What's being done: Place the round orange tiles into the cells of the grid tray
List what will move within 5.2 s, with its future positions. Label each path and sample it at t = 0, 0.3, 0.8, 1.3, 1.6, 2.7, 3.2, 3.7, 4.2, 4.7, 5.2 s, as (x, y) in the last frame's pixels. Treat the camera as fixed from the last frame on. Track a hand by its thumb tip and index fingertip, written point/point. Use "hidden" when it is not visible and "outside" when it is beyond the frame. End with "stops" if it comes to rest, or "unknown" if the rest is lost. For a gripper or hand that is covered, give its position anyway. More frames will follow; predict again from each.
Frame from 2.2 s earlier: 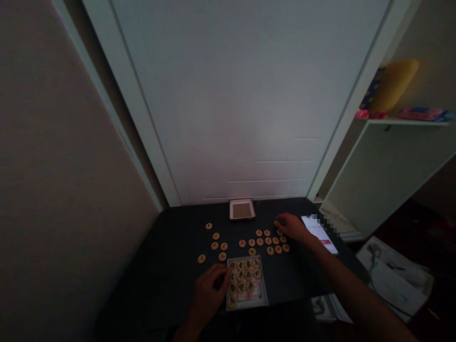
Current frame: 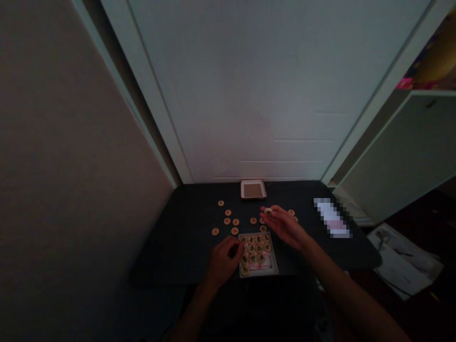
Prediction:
round orange tile: (268, 211) (270, 212) (272, 211) (271, 211) (269, 213) (265, 227) (260, 245) (258, 260) (255, 265) stops
left hand: (242, 245)/(243, 249) (242, 244)/(243, 248) (242, 244)/(243, 248) (242, 244)/(243, 247) (243, 239)/(244, 231) (266, 232)/(268, 221) (259, 252)/(260, 238) (249, 278)/(250, 255) (251, 278)/(251, 257) stops
right hand: (271, 213)/(272, 211) (273, 218)/(273, 212) (275, 214)/(272, 209) (275, 211)/(273, 212) (273, 215)/(271, 215) (270, 225)/(270, 223) (265, 246)/(266, 243) (259, 261)/(264, 260) (258, 267)/(260, 267) (258, 271)/(261, 270) (260, 268)/(259, 269)

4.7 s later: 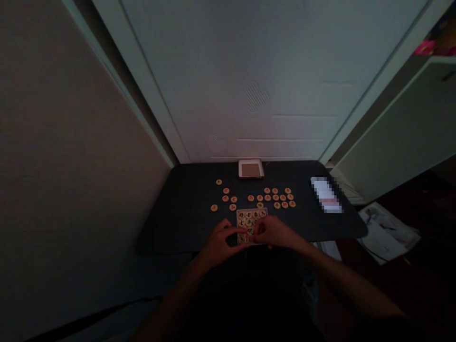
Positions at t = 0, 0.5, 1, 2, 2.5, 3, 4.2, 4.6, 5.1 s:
round orange tile: (219, 181) (219, 181) (219, 181) (224, 176) (258, 194) (257, 202) (273, 211) (265, 204) (262, 207)
left hand: (246, 247)/(247, 232) (246, 246)/(247, 231) (233, 213)/(235, 205) (228, 180)/(229, 175) (260, 194)/(261, 191) (261, 205)/(263, 200) (238, 217)/(243, 219) (235, 214)/(240, 215) (260, 213)/(264, 207)
right hand: (253, 241)/(256, 241) (255, 239)/(254, 239) (269, 214)/(271, 216) (287, 206)/(288, 211) (274, 213)/(270, 191) (263, 210)/(258, 201) (274, 212)/(272, 209) (271, 205)/(264, 202) (266, 206)/(260, 204)

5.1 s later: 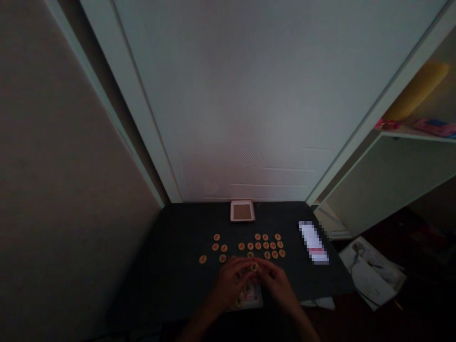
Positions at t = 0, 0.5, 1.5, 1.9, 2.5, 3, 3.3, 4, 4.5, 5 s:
round orange tile: (254, 267) (252, 274) (252, 272) (251, 278) (255, 288) stops
left hand: (253, 274)/(257, 267) (254, 281)/(257, 270) (253, 277)/(256, 268) (250, 287)/(253, 274) (253, 296)/(259, 285) (254, 296)/(259, 283) (255, 296)/(256, 284) (248, 293)/(251, 281) (242, 292)/(247, 280) (229, 290)/(232, 273)
right hand: (259, 270)/(252, 262) (258, 276)/(256, 271) (262, 275)/(255, 273) (273, 279)/(267, 278) (273, 284)/(267, 285) (270, 286)/(263, 288) (269, 286)/(263, 287) (264, 295)/(258, 286) (260, 300)/(254, 287) (258, 306)/(250, 289)

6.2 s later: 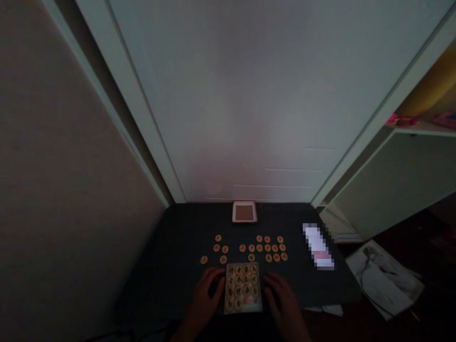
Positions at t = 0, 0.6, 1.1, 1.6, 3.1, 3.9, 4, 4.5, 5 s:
round orange tile: (269, 258) (268, 257) (268, 276) (264, 270) (250, 268) (268, 252) (267, 252) (253, 262) (250, 268)
left hand: (224, 280)/(227, 272) (227, 280)/(228, 275) (227, 280)/(228, 275) (227, 276)/(229, 273) (247, 269)/(251, 263) (239, 265)/(241, 267) (239, 265)/(241, 268) (250, 270)/(252, 258) (253, 273)/(256, 263)
right hand: (269, 293)/(264, 279) (272, 273)/(266, 257) (271, 284)/(265, 277) (267, 277)/(262, 265) (252, 277)/(248, 263) (272, 255)/(267, 246) (273, 256)/(267, 246) (260, 265)/(254, 256) (255, 266)/(253, 264)

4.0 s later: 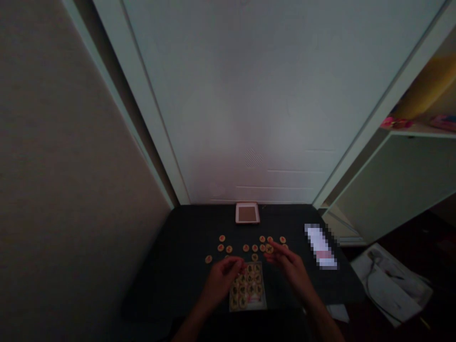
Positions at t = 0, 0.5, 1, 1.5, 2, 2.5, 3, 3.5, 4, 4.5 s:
round orange tile: (270, 249) (257, 258) (254, 264) (247, 255) (250, 265) (253, 282) (255, 290) (254, 293) (253, 295) (252, 298)
left hand: (243, 262)/(245, 265) (254, 266)/(255, 255) (257, 269)/(259, 260) (250, 262)/(250, 252) (254, 271)/(253, 267) (256, 285)/(256, 282) (254, 294)/(257, 292) (255, 296)/(256, 298) (255, 298)/(260, 302) (234, 275)/(237, 273)
right hand: (276, 252)/(270, 244) (264, 261)/(258, 253) (259, 263)/(257, 262) (266, 261)/(263, 267) (272, 266)/(269, 270) (270, 270)/(266, 275) (263, 281)/(264, 282) (262, 283)/(264, 283) (262, 282)/(263, 283) (270, 292)/(261, 285)

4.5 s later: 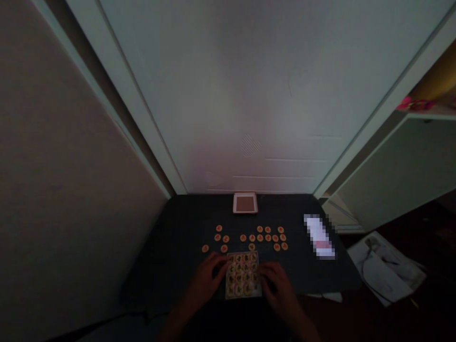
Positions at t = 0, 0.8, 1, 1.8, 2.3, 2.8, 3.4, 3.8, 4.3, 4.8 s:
round orange tile: (252, 247) (252, 247) (252, 247) (252, 247) (253, 247) (266, 255) (267, 262) (268, 261) (266, 243) (262, 258)
left hand: (228, 265)/(232, 263) (227, 271)/(227, 255) (227, 271)/(227, 253) (227, 271)/(226, 255) (226, 272)/(227, 255) (226, 283)/(226, 257) (229, 303)/(233, 263) (232, 295)/(235, 259) (234, 294)/(240, 266) (236, 290)/(239, 268)
right hand: (264, 281)/(255, 274) (261, 296)/(245, 290) (260, 292)/(247, 290) (270, 261)/(253, 249) (271, 253)/(253, 246) (276, 263)/(265, 254) (271, 268)/(265, 263) (271, 267)/(267, 254) (267, 250)/(266, 240) (264, 263)/(262, 254)

